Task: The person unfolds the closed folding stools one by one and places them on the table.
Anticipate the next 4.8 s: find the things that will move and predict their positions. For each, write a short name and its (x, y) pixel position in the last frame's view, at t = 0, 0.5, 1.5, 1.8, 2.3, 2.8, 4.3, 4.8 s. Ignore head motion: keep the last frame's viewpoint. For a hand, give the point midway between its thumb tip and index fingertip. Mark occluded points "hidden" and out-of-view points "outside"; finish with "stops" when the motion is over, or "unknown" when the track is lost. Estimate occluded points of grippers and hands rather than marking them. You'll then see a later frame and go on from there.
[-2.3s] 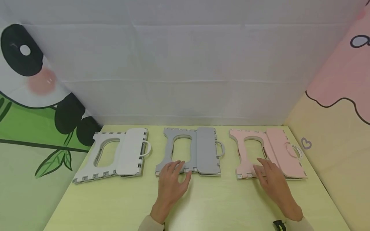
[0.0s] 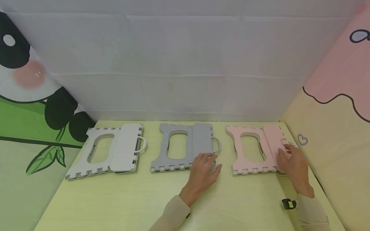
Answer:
left hand: (214, 160) (224, 159) (239, 161) (242, 162) (247, 164) (249, 165) (253, 169) (255, 167)
right hand: (277, 148) (283, 147) (291, 145) (292, 146) (292, 147) (291, 147) stops

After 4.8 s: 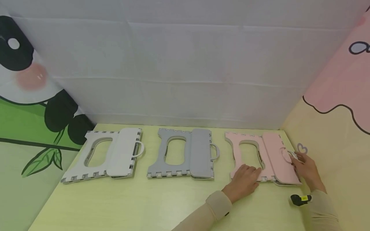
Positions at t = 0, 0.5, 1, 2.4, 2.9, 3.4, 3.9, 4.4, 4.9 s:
pink folding stool: (265, 157) (266, 157) (266, 157) (268, 158) (269, 157) (270, 158) (270, 158) (271, 157) (273, 156)
right hand: (287, 155) (286, 155) (284, 155) (289, 157) (290, 155) (294, 155) (296, 154) (299, 152) (302, 149)

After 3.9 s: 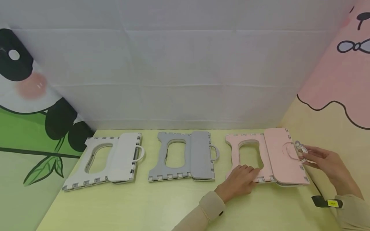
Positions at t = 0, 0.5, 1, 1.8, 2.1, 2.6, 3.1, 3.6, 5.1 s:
pink folding stool: (269, 156) (270, 155) (271, 154) (274, 153) (274, 152) (274, 151) (275, 150) (276, 149) (276, 147)
right hand: (293, 151) (296, 148) (299, 146) (303, 141) (303, 139) (304, 136) (303, 133) (301, 132) (293, 126)

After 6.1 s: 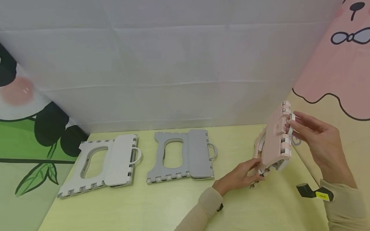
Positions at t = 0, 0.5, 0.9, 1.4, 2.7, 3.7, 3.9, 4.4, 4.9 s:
right hand: (287, 119) (287, 119) (286, 119) (285, 122) (283, 141) (277, 155) (276, 157) (272, 162) (270, 166)

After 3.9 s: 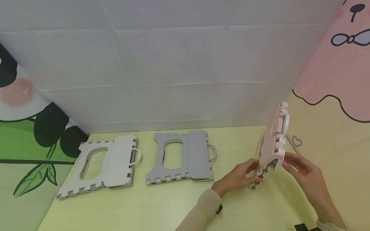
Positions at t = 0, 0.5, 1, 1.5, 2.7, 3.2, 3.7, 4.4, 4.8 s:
right hand: (276, 159) (273, 164) (270, 168) (266, 171) (259, 174) (257, 173) (257, 174) (260, 174) (261, 175)

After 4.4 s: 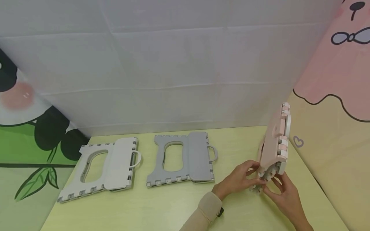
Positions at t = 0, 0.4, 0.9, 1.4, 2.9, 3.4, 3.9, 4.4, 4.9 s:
left hand: (257, 174) (257, 174) (255, 173) (253, 173) (248, 170) (247, 169) stops
right hand: (261, 176) (262, 176) (264, 177) (266, 178) (272, 179) (274, 179) (276, 179) (277, 179) (279, 178)

